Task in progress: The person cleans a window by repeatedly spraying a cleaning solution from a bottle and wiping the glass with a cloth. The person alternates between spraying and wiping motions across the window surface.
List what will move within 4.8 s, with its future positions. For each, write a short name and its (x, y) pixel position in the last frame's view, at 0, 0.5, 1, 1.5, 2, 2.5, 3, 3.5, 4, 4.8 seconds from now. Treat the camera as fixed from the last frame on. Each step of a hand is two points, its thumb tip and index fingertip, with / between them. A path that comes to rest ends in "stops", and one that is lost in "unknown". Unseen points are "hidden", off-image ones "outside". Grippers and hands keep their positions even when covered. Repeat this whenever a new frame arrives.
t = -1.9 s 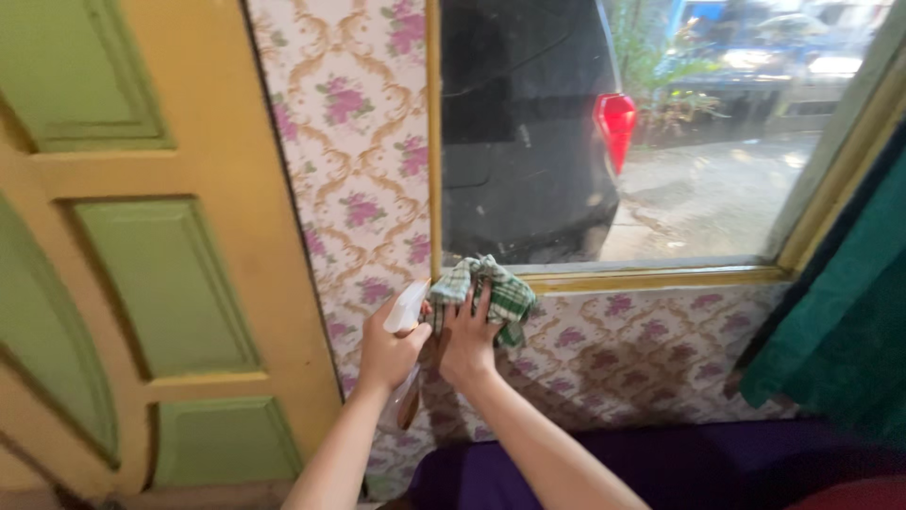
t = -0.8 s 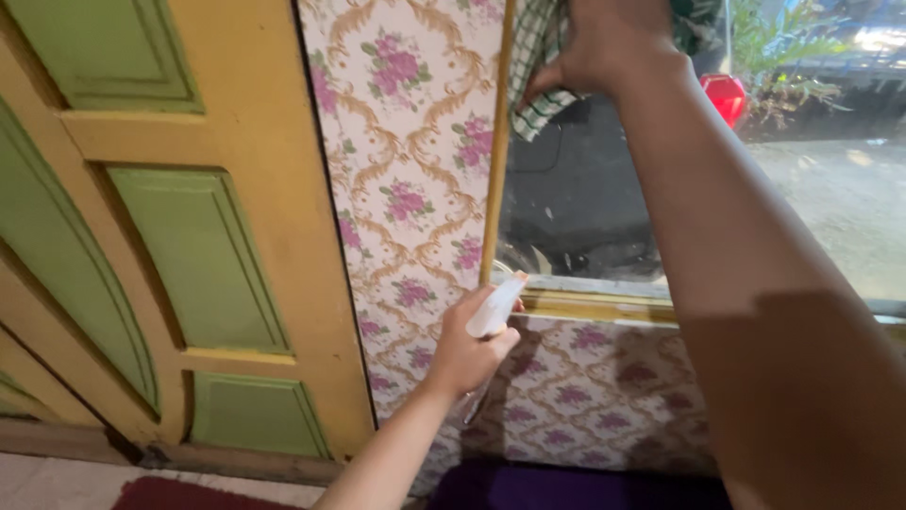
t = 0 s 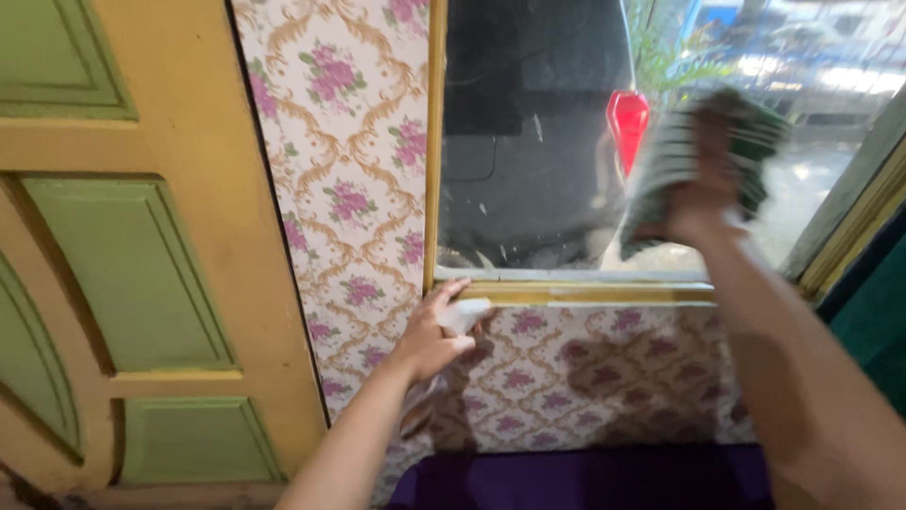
clear spray bottle with white trigger head: (439, 368) (440, 372) (434, 373) (421, 378) (436, 364) (431, 371) (445, 371) (431, 369) (422, 376) (433, 374)
green and white checked cloth: (708, 163) (698, 139) (513, 86) (637, 63) (895, 134) (825, 169) (508, 149) (547, 158) (721, 189) (813, 236)
left hand: (470, 340)/(470, 282) (478, 346)/(474, 278) (475, 343)/(479, 290) (461, 355)/(480, 303) (464, 354)/(464, 276) (471, 354)/(471, 282) (480, 353)/(475, 280) (470, 346)/(484, 300) (463, 350)/(482, 305) (475, 354)/(481, 288)
right hand: (633, 228)/(676, 144) (605, 208)/(643, 181) (455, 178)/(483, 91) (581, 168)/(598, 19) (831, 197)/(860, 160) (725, 242)/(765, 208) (468, 181)/(495, 116) (520, 253)/(502, 130) (692, 213)/(697, 145) (721, 277)/(773, 244)

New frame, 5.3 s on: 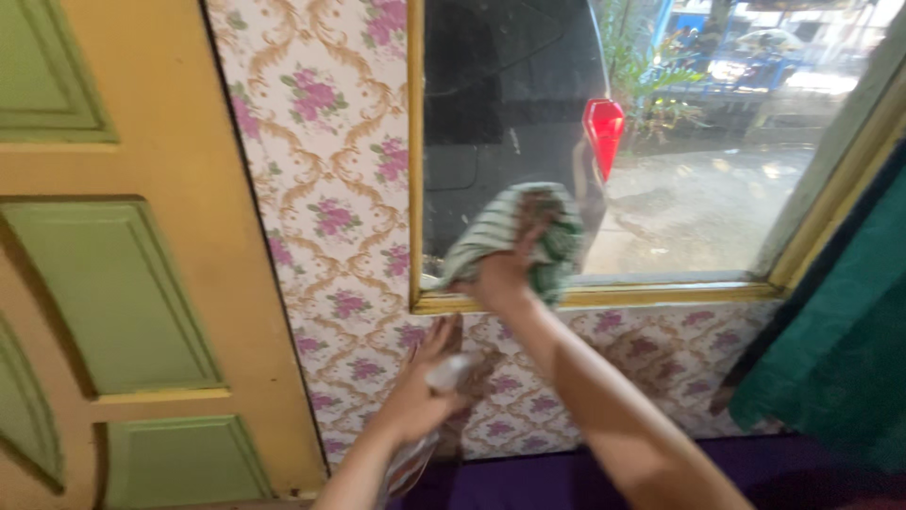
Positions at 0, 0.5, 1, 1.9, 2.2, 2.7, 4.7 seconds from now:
clear spray bottle with white trigger head: (425, 425) (442, 376) (462, 312) (452, 337) stops
green and white checked cloth: (517, 241) (507, 191) (737, 134) (762, 136) (593, 72) (486, 89) (701, 1)
left hand: (464, 400)/(470, 338) (473, 359)/(470, 313) (480, 276)/(480, 242) (474, 307)/(484, 282) (469, 306)/(479, 274) (464, 301)/(475, 274) (464, 305)/(474, 284)
right hand: (456, 290)/(487, 223) (502, 275)/(458, 173) (674, 239)/(711, 145) (684, 226)/(726, 162) (532, 196)/(572, 132) (459, 197)/(452, 49) (566, 15)/outside

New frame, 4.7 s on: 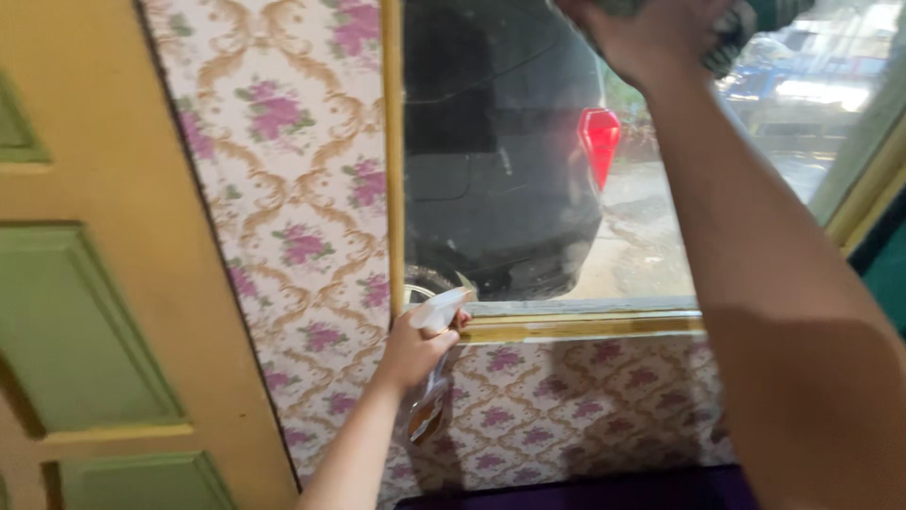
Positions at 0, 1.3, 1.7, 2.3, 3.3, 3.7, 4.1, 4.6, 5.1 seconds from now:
clear spray bottle with white trigger head: (435, 366) (381, 362) (355, 398) (392, 427) (527, 448) (459, 390) (429, 412) stops
green and white checked cloth: (708, 17) (541, 75) (466, 279) (500, 319) (738, 319) (777, 325) (733, 334) (572, 341) (586, 323)
left hand: (455, 333)/(465, 310) (401, 325)/(408, 286) (373, 353)/(375, 308) (411, 381)/(422, 338) (559, 413)/(569, 377) (492, 368)/(490, 337) (461, 383)/(473, 354) (463, 383)/(471, 351) (460, 384)/(472, 337)
right hand: (564, 29)/outside (449, 162)/(492, 53) (415, 339)/(456, 329) (486, 356)/(472, 328) (739, 333)/(729, 312) (781, 335)/(771, 309) (723, 329)/(723, 311) (559, 346)/(548, 330) (583, 334)/(578, 327)

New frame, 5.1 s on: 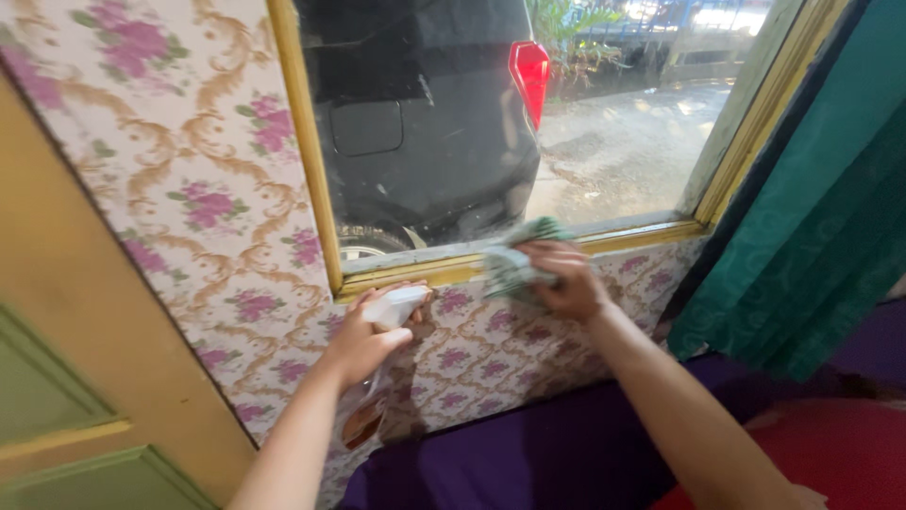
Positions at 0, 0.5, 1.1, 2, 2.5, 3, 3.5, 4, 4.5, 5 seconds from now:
clear spray bottle with white trigger head: (374, 368) (378, 362) (376, 370) (393, 255) (368, 220) (364, 221) (372, 235) (375, 235) (345, 272) (341, 289)
green and white checked cloth: (527, 262) (677, 245) (578, 255) (492, 197) (491, 202) (491, 201) (492, 199) (496, 200) (486, 105) (377, 20)
left hand: (407, 336)/(415, 289) (404, 335)/(416, 293) (410, 332)/(421, 306) (419, 226)/(408, 178) (390, 186)/(375, 168) (392, 185)/(379, 173) (402, 203)/(388, 189) (398, 191)/(390, 196) (363, 221)/(359, 207) (353, 243)/(355, 208)
right hand: (524, 273)/(519, 267) (671, 243)/(678, 230) (582, 254)/(584, 234) (452, 232)/(448, 180) (451, 234)/(450, 182) (451, 234)/(454, 181) (451, 233)/(452, 181) (453, 234)/(454, 182) (436, 109)/(471, 47) (325, 56)/outside

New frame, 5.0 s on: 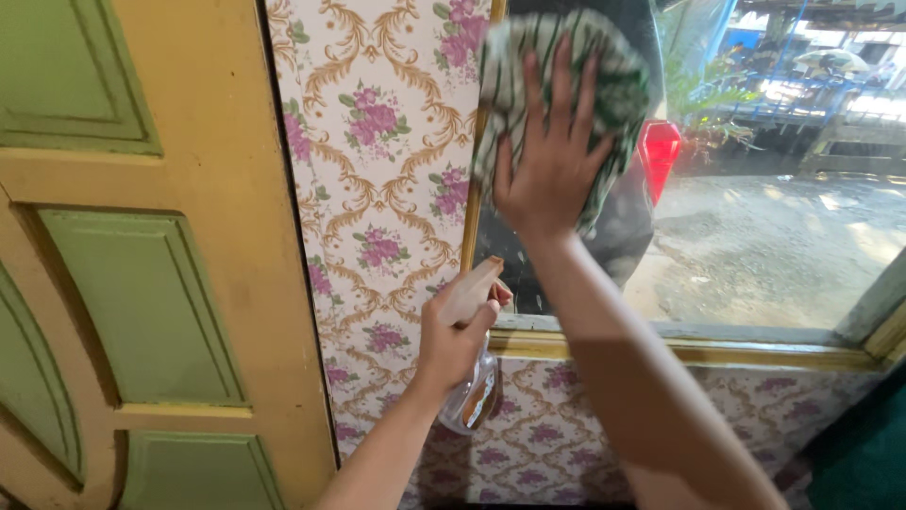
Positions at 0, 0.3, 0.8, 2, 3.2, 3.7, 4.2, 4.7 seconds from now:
clear spray bottle with white trigger head: (473, 347) (441, 363) (476, 335) (510, 297) (490, 294) (503, 292) stops
green and white checked cloth: (562, 113) (537, 225) (558, 212) (622, 283) (703, 201) (674, 306) (739, 115) (621, 132)
left hand: (492, 306)/(499, 273) (466, 321)/(466, 278) (509, 295)/(511, 267) (531, 270)/(527, 250) (512, 263)/(512, 248) (527, 267)/(524, 255) stops
right hand: (503, 137)/(535, 61) (486, 246)/(502, 187) (501, 248)/(519, 182) (544, 303)/(607, 238) (613, 227)/(699, 177) (597, 326)/(641, 285) (621, 122)/(719, 98) (547, 200)/(624, 85)

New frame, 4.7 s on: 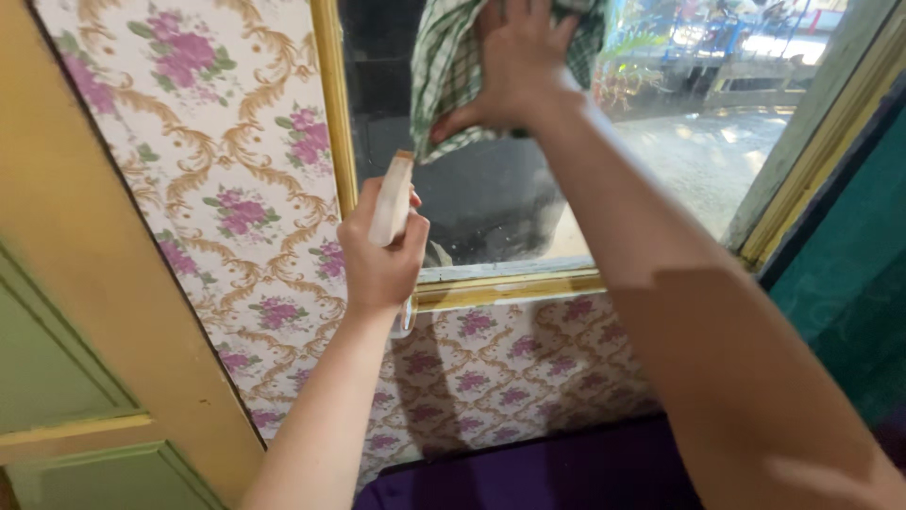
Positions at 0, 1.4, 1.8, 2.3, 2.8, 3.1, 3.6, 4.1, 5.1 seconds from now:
green and white checked cloth: (503, 60) (553, 257) (535, 189) (608, 46) (581, 216) (579, 244) (680, 32) (759, 115) (716, 35)
right hand: (439, 140)/(500, 9) (480, 274)/(495, 267) (465, 199)/(534, 151) (506, 57)/outside (512, 236)/(584, 168) (507, 265)/(565, 216) (576, 76)/outside (680, 145)/(789, 100) (614, 64)/outside

